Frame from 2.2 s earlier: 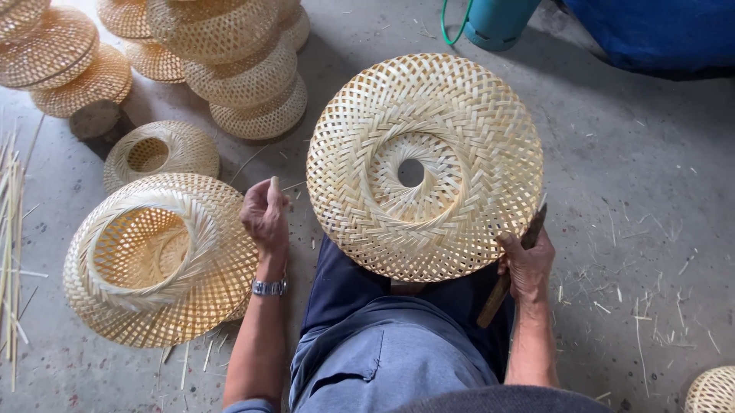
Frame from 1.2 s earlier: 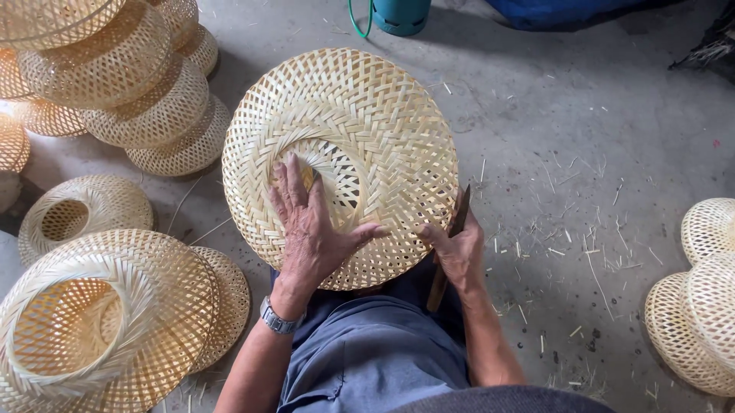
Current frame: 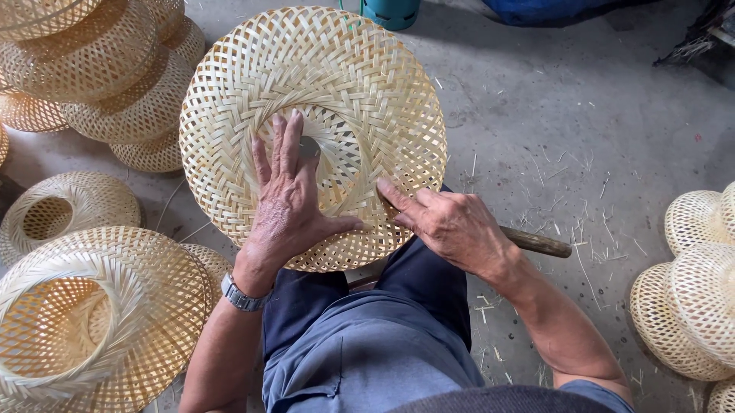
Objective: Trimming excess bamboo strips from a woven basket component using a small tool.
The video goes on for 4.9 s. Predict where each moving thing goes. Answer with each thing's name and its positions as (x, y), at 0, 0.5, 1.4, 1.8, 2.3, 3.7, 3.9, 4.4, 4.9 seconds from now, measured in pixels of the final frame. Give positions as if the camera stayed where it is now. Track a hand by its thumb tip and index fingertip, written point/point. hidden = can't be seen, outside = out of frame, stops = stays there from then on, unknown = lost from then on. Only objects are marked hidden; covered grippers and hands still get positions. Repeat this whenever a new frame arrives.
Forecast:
round woven bamboo basket shell: (314, 139) (325, 159) (326, 161) stops
wooden-handled knife: (477, 227) (458, 228) (547, 213) (477, 219) (473, 215) (477, 204) (473, 208) (439, 236) (477, 202)
left hand: (361, 231)/(314, 149) (357, 234)/(314, 164) (361, 228)/(315, 162) (362, 233)/(317, 162) (365, 235)/(320, 167) (363, 241)/(319, 174) (363, 241)/(318, 173) (362, 231)/(313, 170) (362, 242)/(318, 175)
right hand: (397, 224)/(377, 183) (400, 226)/(373, 194) (493, 152)/(529, 106) (398, 212)/(396, 156) (390, 209)/(376, 178) (393, 203)/(374, 166) (395, 205)/(374, 177) (381, 238)/(360, 216) (397, 205)/(383, 150)

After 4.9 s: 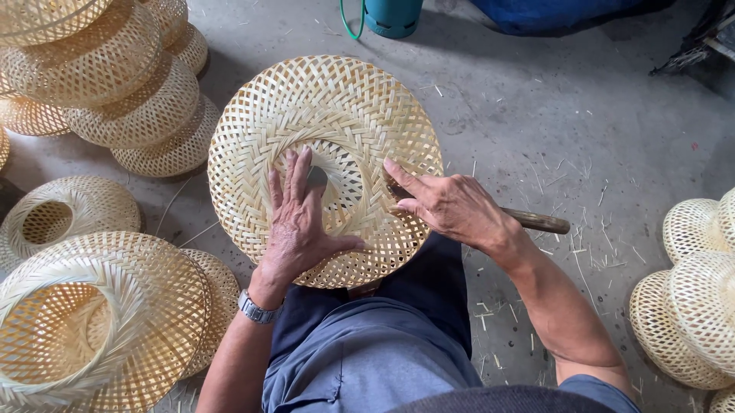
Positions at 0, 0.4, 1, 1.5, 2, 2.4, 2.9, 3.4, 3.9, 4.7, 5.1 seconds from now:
wooden-handled knife: (478, 210) (476, 211) (487, 207) (495, 196) (463, 269) (469, 237) (469, 233) (472, 234) (457, 219) (463, 213) (486, 192)
left hand: (363, 248)/(320, 182) (363, 252)/(319, 182) (360, 255)/(319, 188) (347, 247)/(304, 182) (329, 226)/(286, 181) (351, 232)/(303, 180) (373, 241)/(323, 178) (381, 241)/(331, 184) (383, 242)/(329, 185) (383, 245)/(331, 186) (378, 247)/(325, 186)
right hand: (399, 213)/(386, 158) (402, 213)/(379, 182) (408, 205)/(399, 151) (464, 153)/(476, 126) (440, 221)/(427, 200) (427, 217)/(434, 171) (390, 222)/(390, 167) (387, 219)/(369, 175) (391, 201)/(376, 174) (381, 200)/(367, 162) (462, 133)/(467, 109)

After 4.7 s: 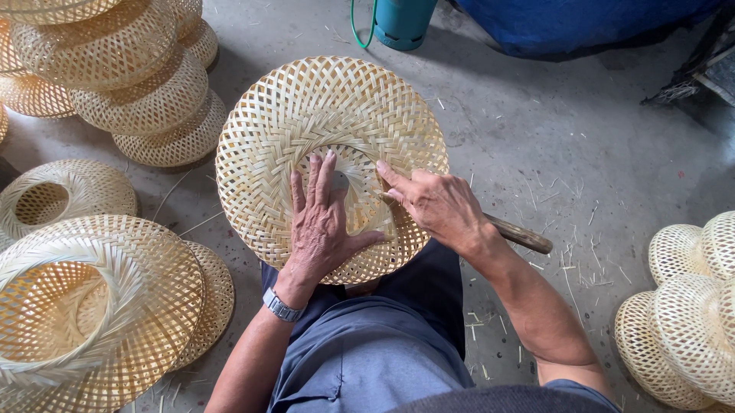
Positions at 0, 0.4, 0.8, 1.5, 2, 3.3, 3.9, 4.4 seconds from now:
round woven bamboo basket shell: (332, 170) (334, 171) (343, 156) (354, 154) (356, 158) (354, 152) (359, 153) (380, 147)
wooden-handled knife: (467, 216) (490, 198) (471, 236) (485, 242) (482, 247) (446, 264) (481, 257) (468, 260)
left hand: (387, 243)/(340, 182) (382, 243)/(334, 181) (359, 249)/(327, 189) (362, 185)/(339, 178) (370, 187)/(346, 179) (372, 178)/(347, 172) (366, 175)/(342, 167) (355, 160)/(344, 164)
right hand: (388, 198)/(377, 160) (470, 139)/(476, 117) (457, 185)/(449, 204) (436, 208)/(443, 169) (406, 225)/(390, 195) (392, 239)/(374, 210) (492, 193)/(469, 192) (445, 238)/(458, 194)

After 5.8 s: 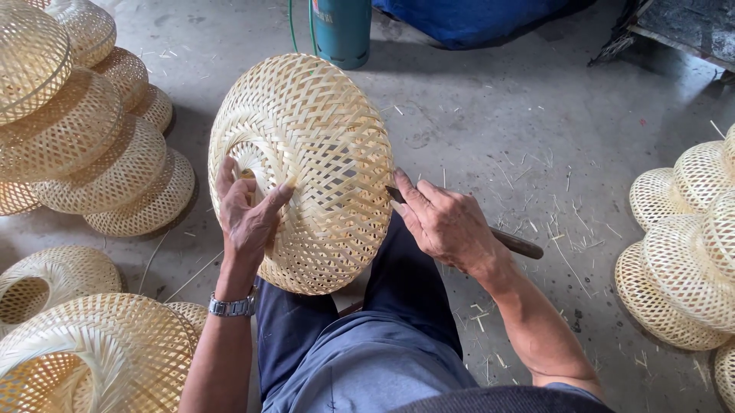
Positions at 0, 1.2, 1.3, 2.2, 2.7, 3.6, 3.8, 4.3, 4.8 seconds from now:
round woven bamboo basket shell: (301, 173) (312, 197) (318, 193) (333, 187) (353, 169) (388, 183) (402, 193) (411, 194) (404, 180)
wooden-handled knife: (465, 224) (489, 227) (492, 229) (474, 267) (445, 275) (508, 229) (512, 235) (528, 245) (518, 248)
left hand: (288, 188)/(270, 189) (304, 210)/(278, 193) (304, 208)/(280, 191) (306, 204)/(300, 201) (341, 194)/(323, 187) (368, 195)/(356, 193) (379, 197)/(370, 195) (391, 200)/(379, 199) (388, 199)/(371, 192)
right hand: (404, 210)/(398, 170) (423, 224)/(397, 205) (425, 223)/(400, 205) (487, 198)/(474, 210) (435, 231)/(433, 240) (445, 217)/(448, 182) (451, 232)/(451, 191) (479, 218)/(490, 198) (470, 220)/(480, 200)

